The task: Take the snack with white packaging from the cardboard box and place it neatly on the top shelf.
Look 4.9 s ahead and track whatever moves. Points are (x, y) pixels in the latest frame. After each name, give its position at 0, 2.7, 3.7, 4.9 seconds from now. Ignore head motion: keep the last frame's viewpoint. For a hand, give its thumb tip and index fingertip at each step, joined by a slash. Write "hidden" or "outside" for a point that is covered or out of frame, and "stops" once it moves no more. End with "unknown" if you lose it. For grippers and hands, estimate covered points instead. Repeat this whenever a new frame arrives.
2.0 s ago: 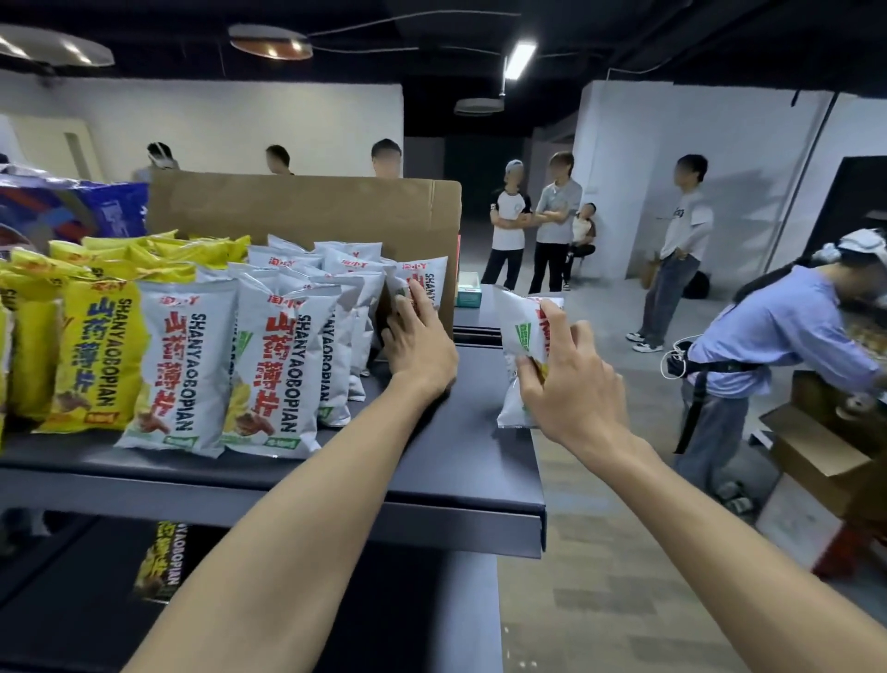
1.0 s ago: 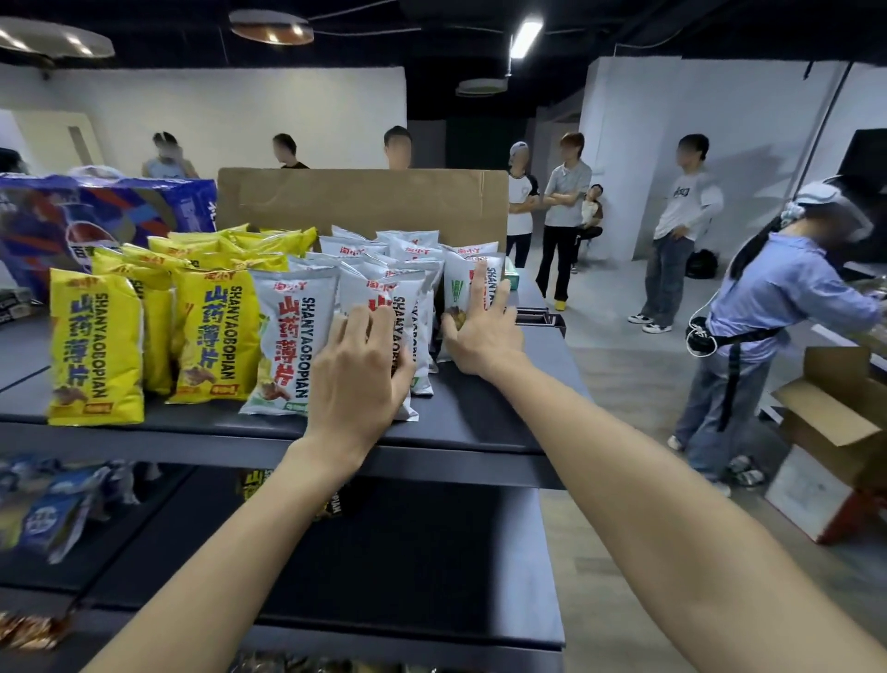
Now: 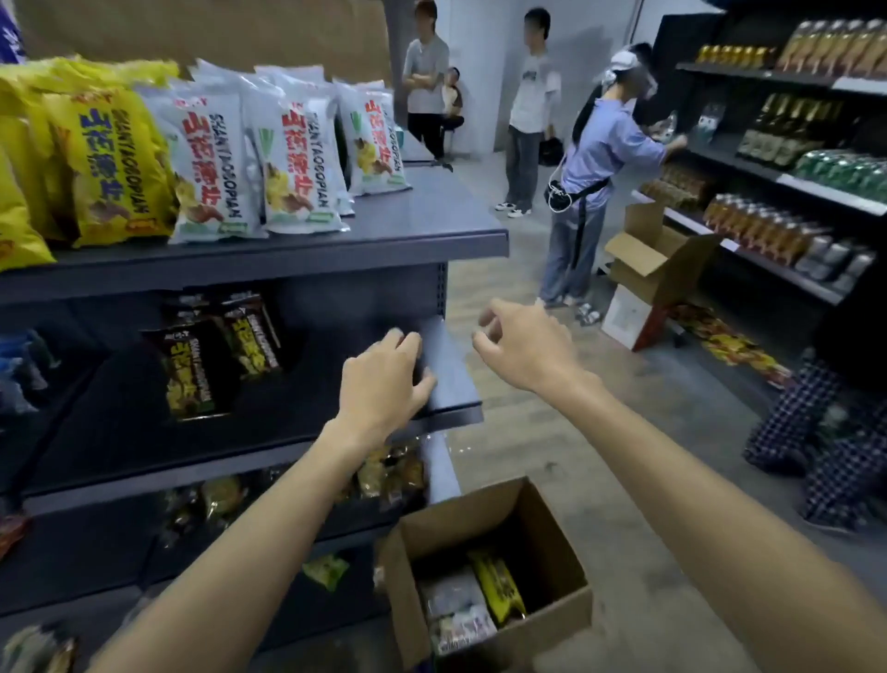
white yam chip bag: (452, 594) (458, 573) (455, 592) (483, 555)
white yam chip bag: (463, 629) (491, 593) (506, 587) (516, 550)
left hand: (430, 369)/(412, 363) (446, 573)/(439, 565) (476, 616)/(457, 582) (490, 558)/(467, 543)
right hand: (476, 332)/(481, 324) (486, 592)/(500, 572) (510, 586)/(505, 560) (510, 560)/(516, 530)

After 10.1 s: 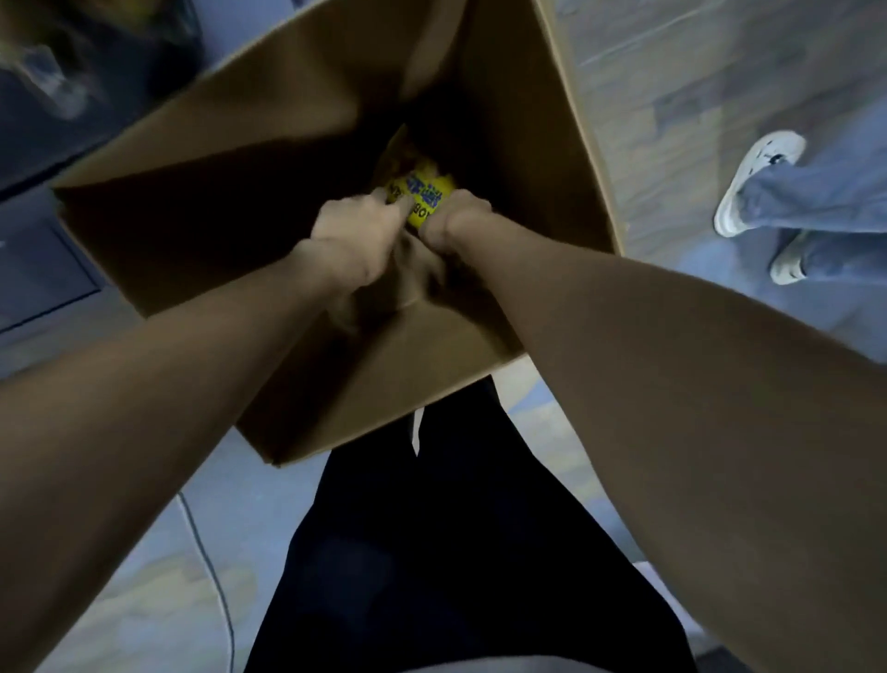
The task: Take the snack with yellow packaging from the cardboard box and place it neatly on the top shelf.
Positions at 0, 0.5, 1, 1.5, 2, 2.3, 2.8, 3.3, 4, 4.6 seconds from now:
yellow yam chip bag: hidden hidden (412, 203) (402, 188) (185, 298) hidden hidden hidden hidden hidden

